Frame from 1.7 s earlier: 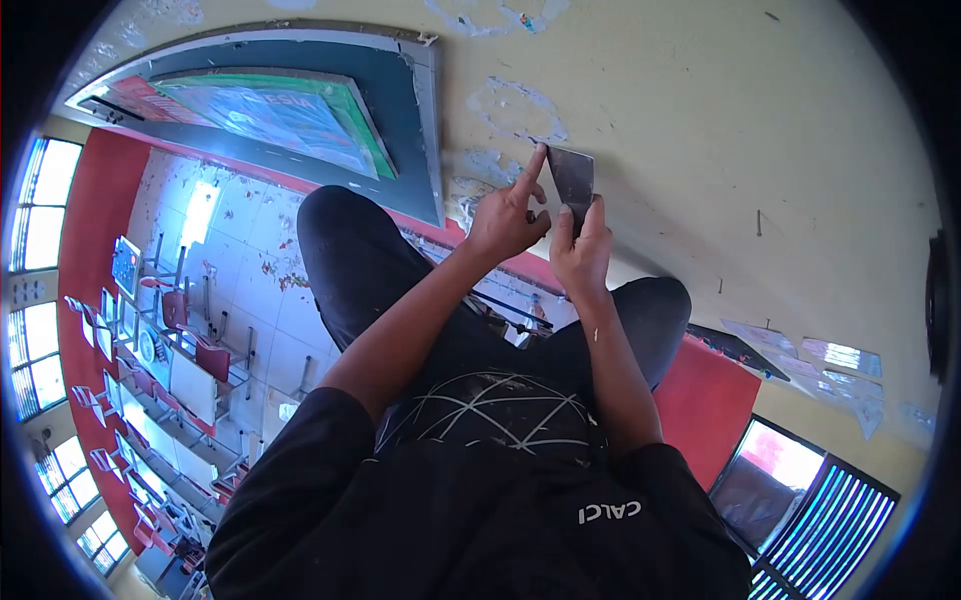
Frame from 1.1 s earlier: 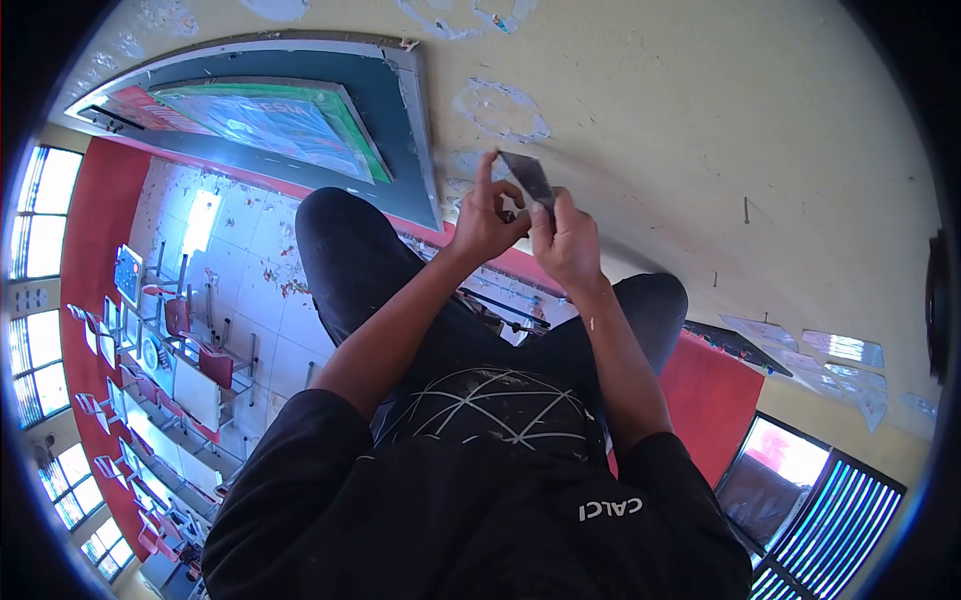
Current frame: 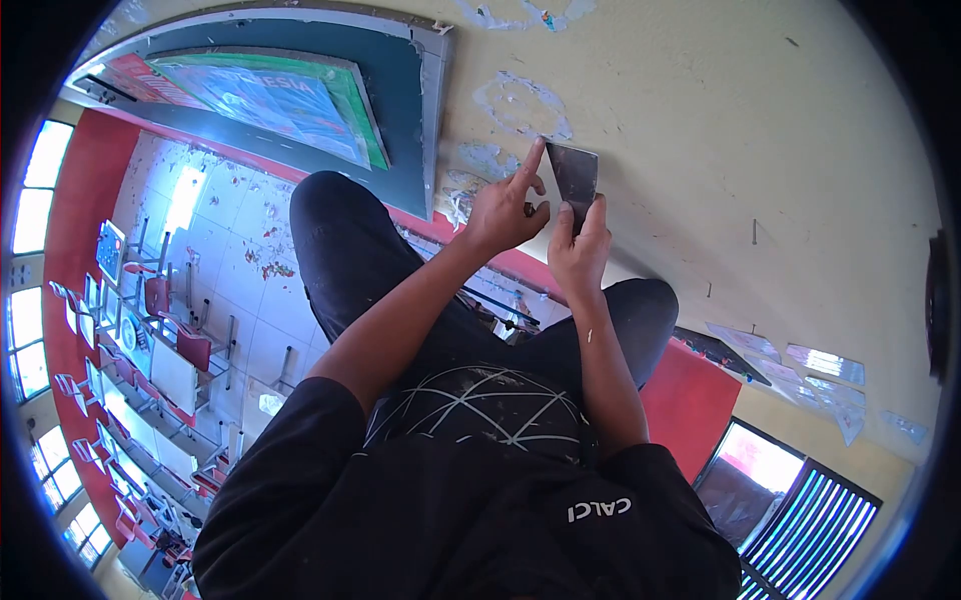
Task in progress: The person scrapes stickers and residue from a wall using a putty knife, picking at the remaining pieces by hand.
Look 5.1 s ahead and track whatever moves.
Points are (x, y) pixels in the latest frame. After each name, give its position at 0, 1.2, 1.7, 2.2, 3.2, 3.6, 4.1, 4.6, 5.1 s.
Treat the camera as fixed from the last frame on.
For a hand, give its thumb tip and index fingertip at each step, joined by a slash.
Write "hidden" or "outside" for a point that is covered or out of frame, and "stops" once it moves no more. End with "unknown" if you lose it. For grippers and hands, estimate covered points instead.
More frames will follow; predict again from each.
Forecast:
metal putty knife: (577, 186) (574, 186) (572, 183) (527, 178) (560, 180) (565, 196) (579, 186) (578, 179) (551, 212)
left hand: (545, 209)/(531, 137) (545, 210)/(532, 137) (545, 212)/(532, 139) (519, 198)/(474, 138) (544, 199)/(518, 133) (527, 203)/(515, 142) (537, 210)/(532, 143) (536, 212)/(533, 141) (527, 232)/(483, 172)
right hand: (564, 206)/(573, 201) (561, 204)/(572, 198) (560, 201)/(567, 199) (523, 200)/(531, 192) (546, 195)/(552, 187) (552, 211)/(560, 209) (570, 205)/(577, 208) (571, 198)/(577, 197) (557, 241)/(559, 220)

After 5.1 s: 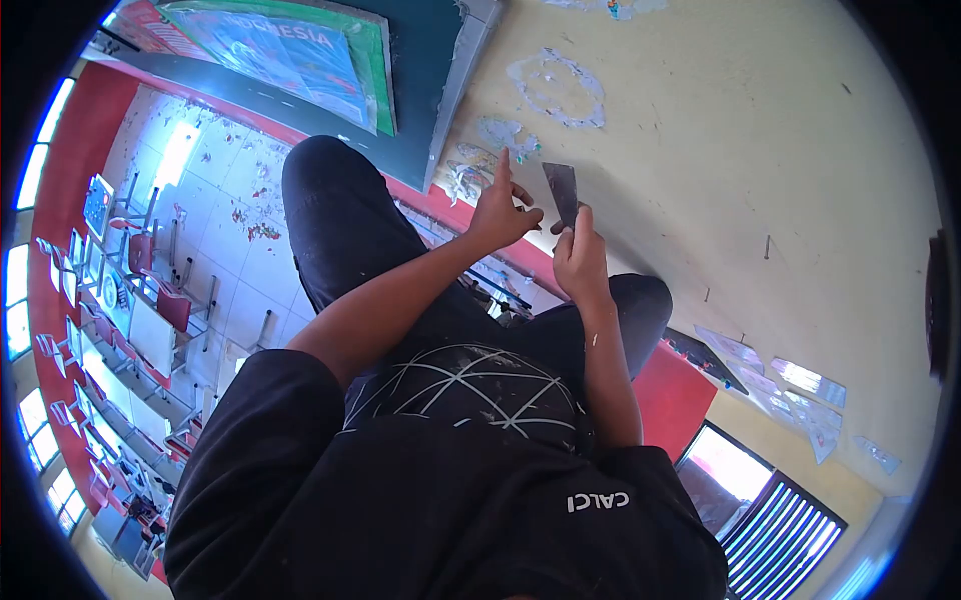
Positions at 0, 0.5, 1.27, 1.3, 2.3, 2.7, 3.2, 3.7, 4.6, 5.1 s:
metal putty knife: (565, 198) (542, 181) (524, 166) (524, 165) (539, 175) (500, 175) (571, 199) (557, 172) (558, 166) (560, 164)
left hand: (537, 215)/(498, 148) (534, 214)/(505, 152) (521, 203)/(496, 147) (520, 203)/(495, 147) (533, 214)/(512, 152) (505, 207)/(467, 152) (534, 205)/(515, 150) (541, 214)/(526, 144) (551, 212)/(525, 137) (552, 209)/(525, 135)
right hand: (567, 228)/(572, 207) (545, 212)/(553, 187) (534, 197)/(540, 175) (533, 197)/(539, 175) (544, 205)/(549, 183) (514, 199)/(514, 174) (572, 222)/(578, 205) (564, 201)/(571, 185) (562, 193)/(568, 178) (563, 191)/(571, 176)

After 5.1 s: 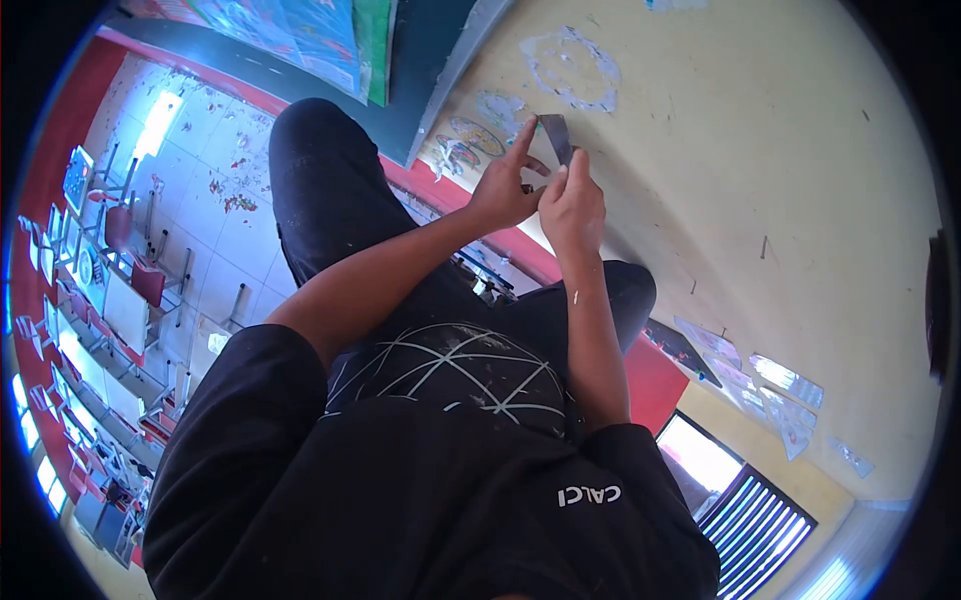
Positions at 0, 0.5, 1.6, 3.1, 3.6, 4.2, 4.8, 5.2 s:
left hand: (548, 190)/(528, 114) (546, 194)/(520, 117) (553, 191)/(526, 117) (544, 198)/(525, 122) (539, 202)/(516, 120) (546, 195)/(527, 117) (536, 199)/(526, 124) (537, 213)/(529, 136)

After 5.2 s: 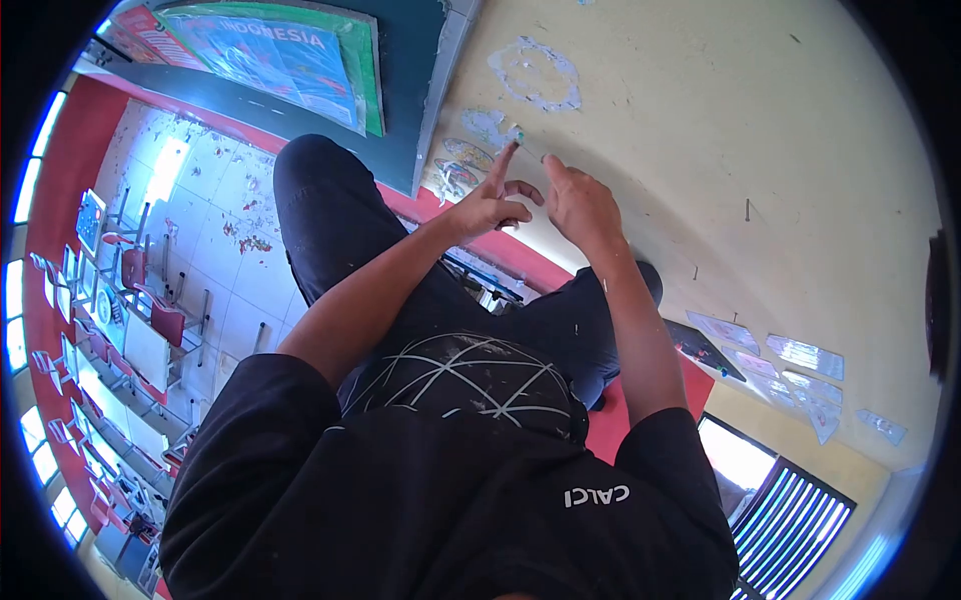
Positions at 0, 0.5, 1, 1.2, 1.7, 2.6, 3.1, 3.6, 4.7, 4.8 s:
metal putty knife: (541, 157) (559, 139) (541, 229) (544, 219) (546, 144) (545, 182) (534, 155) (513, 151) (533, 145) (532, 145)
left hand: (526, 214)/(513, 145) (509, 153)/(506, 133) (514, 138)/(511, 125) (513, 133)/(511, 128) (515, 139)/(512, 131) (491, 140)/(502, 158) (483, 198)/(480, 197) (501, 156)/(495, 137) (517, 175)/(493, 118) (517, 174)/(492, 115)
right hand: (552, 185)/(552, 168) (572, 159)/(569, 146) (541, 243)/(539, 235) (542, 233)/(540, 227) (568, 171)/(569, 160) (556, 208)/(554, 194) (547, 180)/(546, 165) (532, 175)/(529, 157) (538, 171)/(539, 164) (536, 168)/(539, 166)

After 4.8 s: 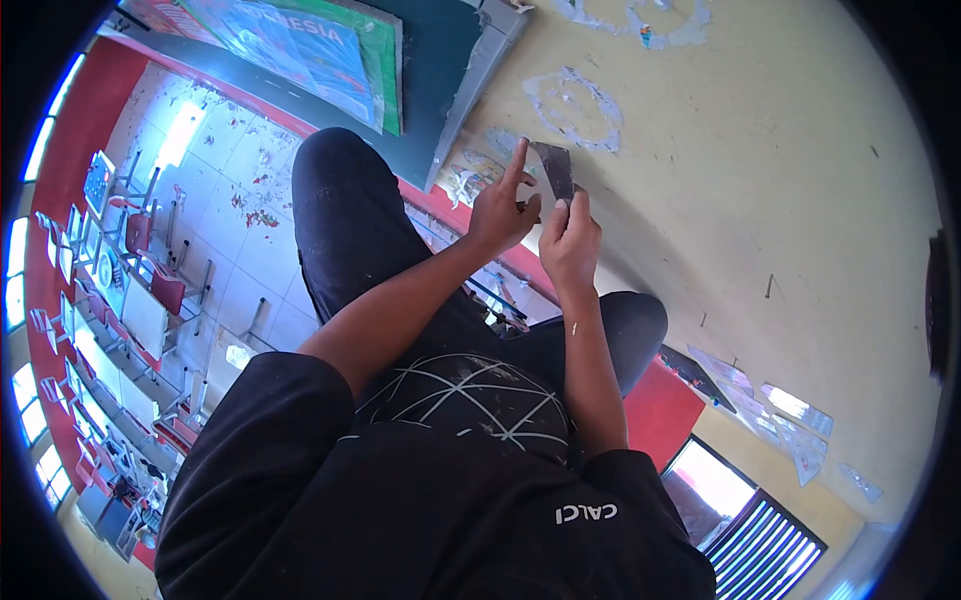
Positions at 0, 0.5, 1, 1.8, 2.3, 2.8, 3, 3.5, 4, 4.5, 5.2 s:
metal putty knife: (559, 177) (553, 179) (553, 174) (547, 169) (553, 176) (548, 171) (553, 175) (543, 178) (549, 175) (553, 191) (538, 180)
left hand: (538, 202)/(520, 137) (533, 197)/(501, 133) (536, 195)/(520, 139) (541, 197)/(519, 140) (541, 201)/(518, 142) (542, 204)/(520, 141) (542, 210)/(527, 147) (542, 215)/(510, 153) (552, 215)/(510, 153) (542, 226)/(504, 169) (537, 213)/(500, 160)
right hand: (559, 203)/(563, 200) (554, 204)/(557, 195) (548, 195)/(559, 180) (545, 189)/(552, 174) (551, 195)/(559, 182) (546, 188)/(556, 173) (550, 194)/(556, 178) (547, 202)/(553, 186) (552, 199)/(556, 182) (555, 217)/(561, 198) (536, 199)/(542, 184)

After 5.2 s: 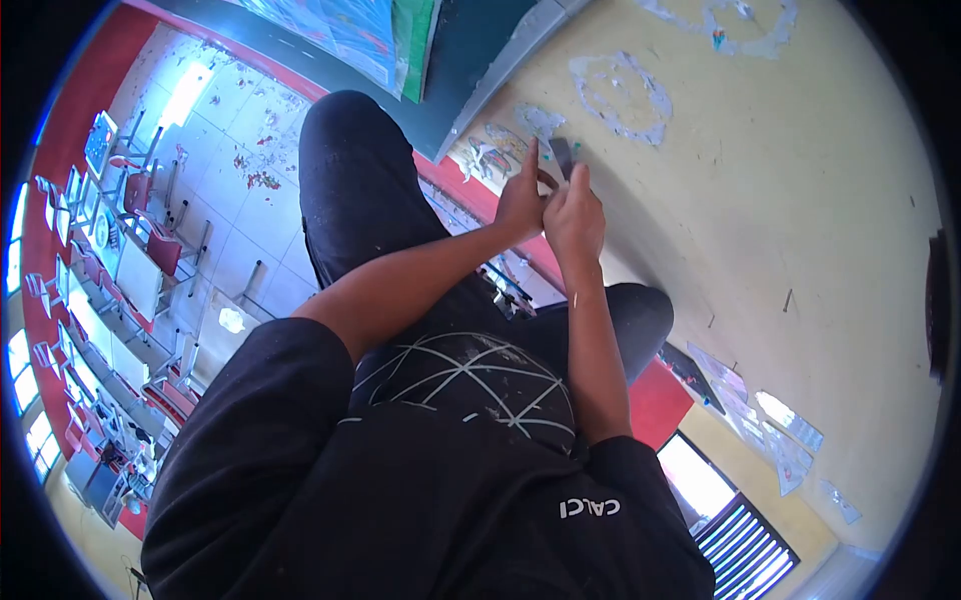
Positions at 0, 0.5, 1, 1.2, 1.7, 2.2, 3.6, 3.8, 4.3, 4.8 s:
metal putty knife: (566, 162) (566, 163) (566, 161) (562, 158) (555, 159) (561, 156) (565, 179) (567, 173) (571, 172) (572, 194)
left hand: (559, 196)/(527, 137) (556, 189)/(531, 131) (557, 192)/(530, 135) (560, 193)/(531, 136) (550, 187)/(518, 130) (565, 196)/(532, 138) (554, 163)/(564, 171) (557, 159)/(568, 170) (559, 158)/(573, 170) (561, 178)/(570, 190)
right hand: (562, 181)/(570, 167) (562, 183)/(571, 173) (565, 185)/(574, 168) (566, 183)/(574, 164) (560, 187)/(565, 162) (569, 184)/(573, 162) (565, 176)/(568, 173) (565, 174)/(569, 170) (569, 170)/(579, 167) (572, 193)/(578, 187)

